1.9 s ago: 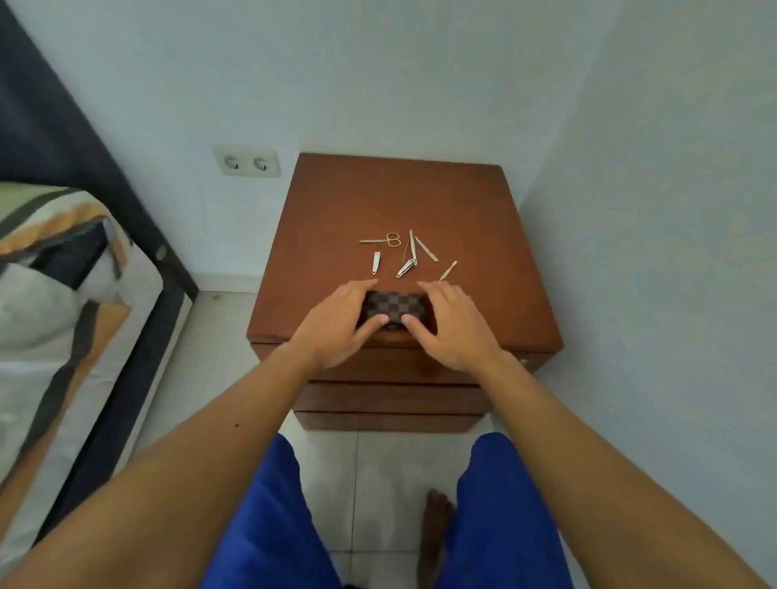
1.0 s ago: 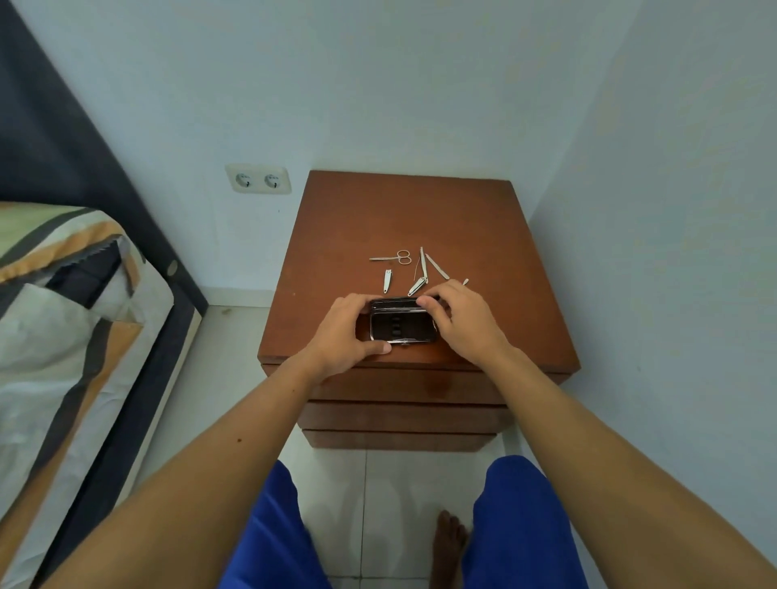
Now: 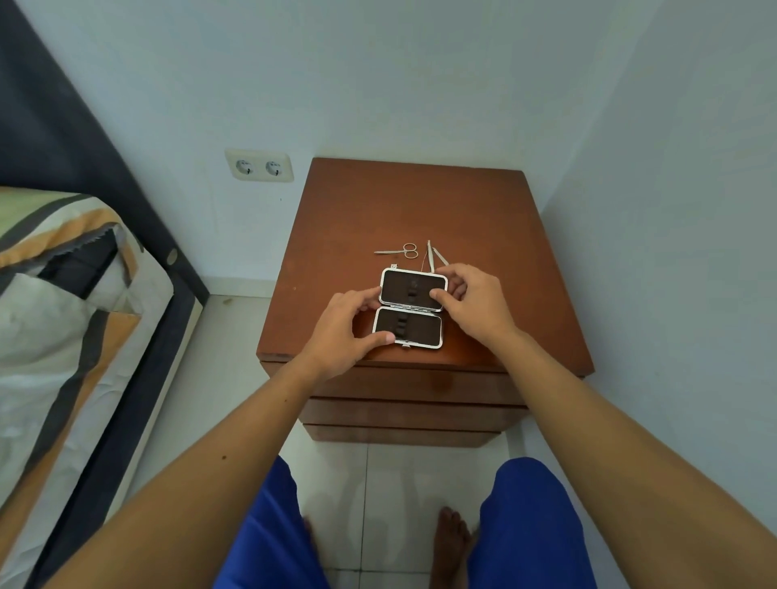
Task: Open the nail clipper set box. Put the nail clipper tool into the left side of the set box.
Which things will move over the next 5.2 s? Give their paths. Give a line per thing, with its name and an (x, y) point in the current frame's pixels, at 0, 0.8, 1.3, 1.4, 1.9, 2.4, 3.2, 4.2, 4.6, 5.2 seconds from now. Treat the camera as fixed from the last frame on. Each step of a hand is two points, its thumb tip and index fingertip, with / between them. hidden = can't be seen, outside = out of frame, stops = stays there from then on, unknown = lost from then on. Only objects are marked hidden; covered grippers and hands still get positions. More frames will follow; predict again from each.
checkered manicure case: (410, 308) (417, 335) (412, 336) (412, 334) (411, 328) stops
silver nail clipper: (423, 282) (423, 282) (423, 282) (423, 282) (423, 282) (423, 282) (397, 288) (381, 316) stops
left hand: (392, 335)/(380, 287) (395, 348)/(369, 311) (392, 372)/(370, 303) (391, 367)/(370, 299) (386, 358)/(371, 297) stops
right hand: (434, 293)/(437, 273) (446, 360)/(453, 340) (438, 365)/(458, 353) (437, 364)/(456, 354) (441, 357)/(454, 347) (431, 275)/(425, 263) (410, 286)/(402, 278) (386, 306)/(378, 302) (386, 308)/(378, 305) (393, 267)/(389, 258)

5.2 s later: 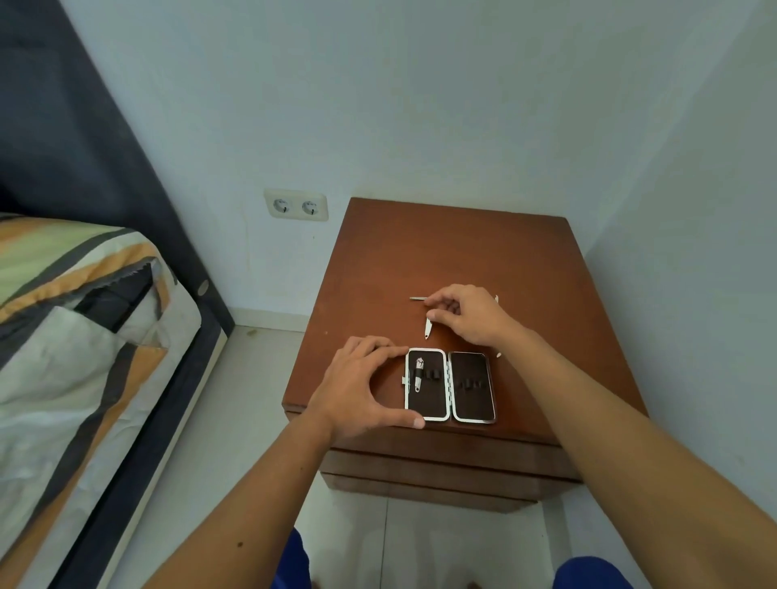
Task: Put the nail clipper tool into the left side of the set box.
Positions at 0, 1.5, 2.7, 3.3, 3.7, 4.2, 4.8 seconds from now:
silver nail clipper: (429, 325) (438, 363) (437, 375) stops
small silver scissors: (421, 299) (421, 299) (421, 299) (436, 298) (437, 301) (451, 342) (449, 413)
right hand: (430, 317)/(425, 307) (446, 351)/(433, 346) (448, 349)/(443, 341) (443, 302)/(442, 286) (446, 302)/(446, 292) (462, 343)/(465, 339) (463, 416)/(465, 420)

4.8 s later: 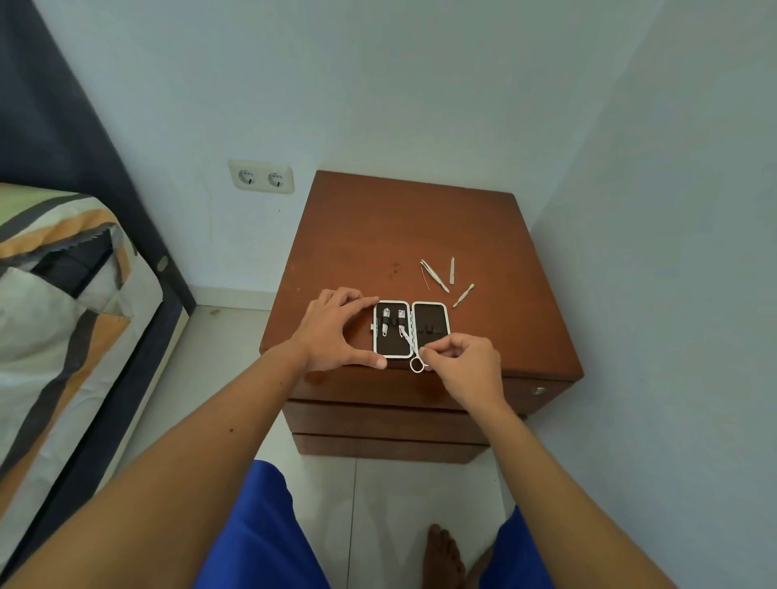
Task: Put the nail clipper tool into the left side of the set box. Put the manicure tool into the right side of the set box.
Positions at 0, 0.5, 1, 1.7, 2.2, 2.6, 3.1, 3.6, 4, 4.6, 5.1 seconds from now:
small silver scissors: (412, 349) (415, 343) (405, 346) (395, 338) (392, 335) (392, 324) stops
long metal nail file: (435, 276) (435, 276) (435, 276) (435, 276) (435, 276) (435, 276) (435, 276) (427, 267) (432, 258) (435, 301) (429, 307)
right hand: (424, 352)/(426, 355) (427, 350)/(428, 350) (415, 345)/(416, 352) (398, 346)/(398, 316) (392, 335)/(391, 306) (392, 327)/(393, 298) (400, 316)/(400, 291) (430, 271)/(431, 269) (435, 264)/(438, 267) (433, 292)/(434, 279) (425, 299)/(425, 284)

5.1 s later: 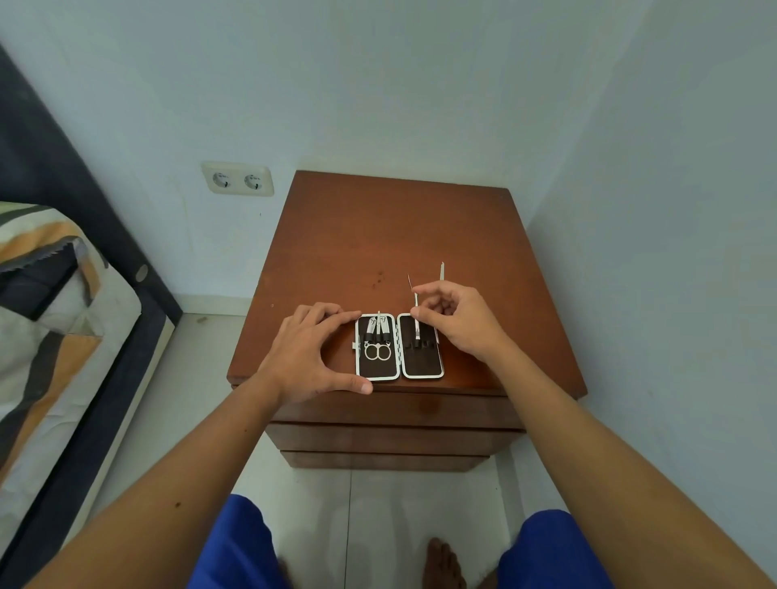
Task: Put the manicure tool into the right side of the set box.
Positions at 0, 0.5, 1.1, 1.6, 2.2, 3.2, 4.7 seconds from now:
long metal nail file: (416, 321) (415, 326) (416, 333) (418, 346) stops
metal tweezers: (442, 272) (442, 272) (442, 272) (442, 272) (442, 272) (445, 270) (407, 335)
right hand: (411, 312)/(411, 295) (414, 339)/(415, 306) (415, 356)/(408, 302) (417, 368)/(410, 319) (450, 285)/(449, 277) (437, 293)/(442, 259) (407, 332)/(403, 307)

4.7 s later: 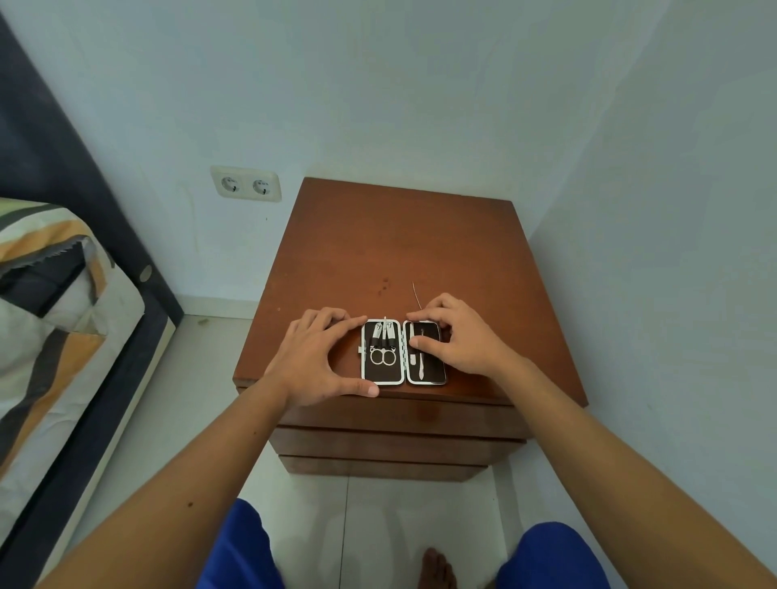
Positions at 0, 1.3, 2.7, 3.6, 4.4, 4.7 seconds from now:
metal cuticle pusher: (455, 321) (455, 321) (455, 314) (432, 332) (438, 344) (439, 352)
right hand: (411, 339)/(408, 314) (427, 350)/(425, 327) (450, 333)/(450, 294) (432, 335)/(426, 309) (436, 361)/(430, 326) (436, 367)/(432, 335)

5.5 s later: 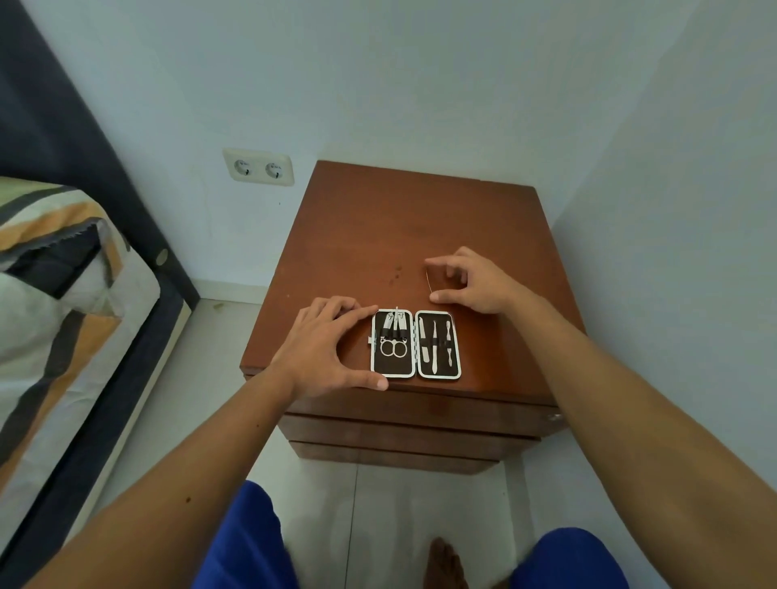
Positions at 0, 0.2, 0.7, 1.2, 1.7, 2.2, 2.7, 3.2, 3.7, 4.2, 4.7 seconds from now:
thin metal ear pick: (429, 281) (429, 281) (435, 281) (444, 309) (441, 319) (440, 323) (439, 327) (441, 335) (442, 338) (442, 339) (442, 345)
right hand: (432, 297)/(426, 262) (431, 297)/(424, 268) (432, 303)/(435, 270) (439, 319)/(443, 298) (437, 325)/(441, 302) (440, 334)/(439, 310) (441, 338)/(436, 306) (444, 349)/(439, 318) (444, 351)/(439, 323) (444, 352)/(440, 325) (444, 360)/(439, 335)

